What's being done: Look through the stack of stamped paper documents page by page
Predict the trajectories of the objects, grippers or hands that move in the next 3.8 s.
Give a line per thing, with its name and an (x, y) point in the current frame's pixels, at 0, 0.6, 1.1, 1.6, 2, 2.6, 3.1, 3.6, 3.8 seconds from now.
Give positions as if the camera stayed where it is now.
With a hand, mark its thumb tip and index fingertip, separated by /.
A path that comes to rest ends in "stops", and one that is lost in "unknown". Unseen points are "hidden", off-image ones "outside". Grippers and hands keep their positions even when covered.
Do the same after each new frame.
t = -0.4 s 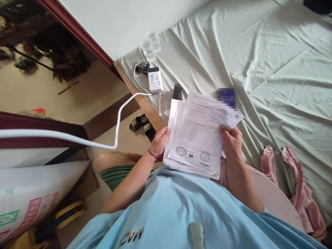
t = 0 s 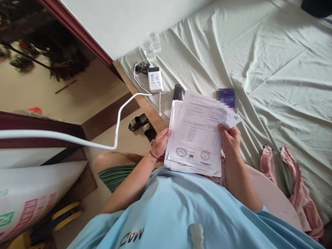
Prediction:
right hand: (220, 125)/(218, 121) (219, 123)/(217, 120) (218, 124)/(218, 122) (216, 127)/(217, 126) (218, 124)/(218, 127) (216, 126)/(217, 130) (220, 125)/(219, 128) (218, 126)/(216, 127) (216, 126)/(215, 128)

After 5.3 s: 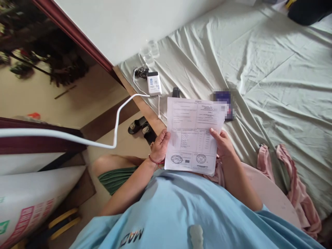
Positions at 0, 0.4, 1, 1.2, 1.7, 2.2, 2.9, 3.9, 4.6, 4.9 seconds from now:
stack of stamped paper documents: (193, 136) (193, 138) (193, 142) (193, 142) (192, 143) (191, 143) (191, 143) (191, 137) stops
right hand: (210, 128)/(204, 128) (207, 130)/(204, 132) (209, 127)/(205, 132) (210, 127)/(205, 132) (210, 126)/(205, 131) (206, 129)/(204, 132) (207, 129)/(207, 134) (210, 129)/(208, 132) stops

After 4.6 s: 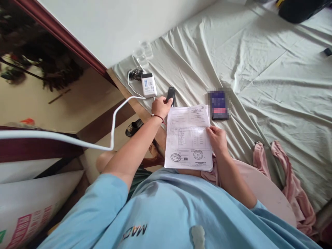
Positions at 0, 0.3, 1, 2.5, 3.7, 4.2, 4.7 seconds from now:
left hand: (171, 99)/(169, 104) (171, 101)/(166, 107) (164, 92)/(168, 96) (146, 117)/(161, 120) (162, 132)/(163, 136) (164, 132)/(163, 135) (165, 132)/(164, 137)

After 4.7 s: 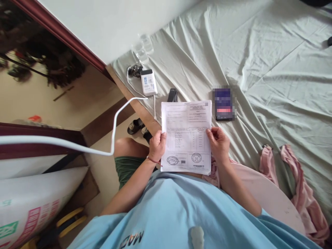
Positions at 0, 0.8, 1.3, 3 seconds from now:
left hand: (165, 133)/(164, 138) (166, 136)/(166, 136) (167, 135)/(166, 136) (166, 133)/(162, 131)

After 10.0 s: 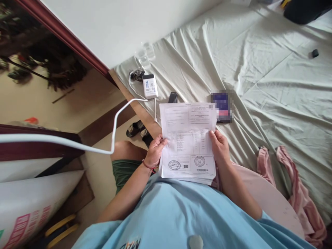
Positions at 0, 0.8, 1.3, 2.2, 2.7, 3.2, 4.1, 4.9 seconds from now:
blank-backed white paper sheet: hidden hidden (162, 134) (184, 135) (190, 140) (190, 145) (193, 142) hidden
left hand: (168, 139)/(167, 139) (164, 137)/(159, 140) (164, 135)/(163, 136) (199, 147)/(204, 129) (214, 138)/(213, 124) (181, 155)/(183, 146) (171, 122)/(169, 127) (174, 124)/(173, 127)

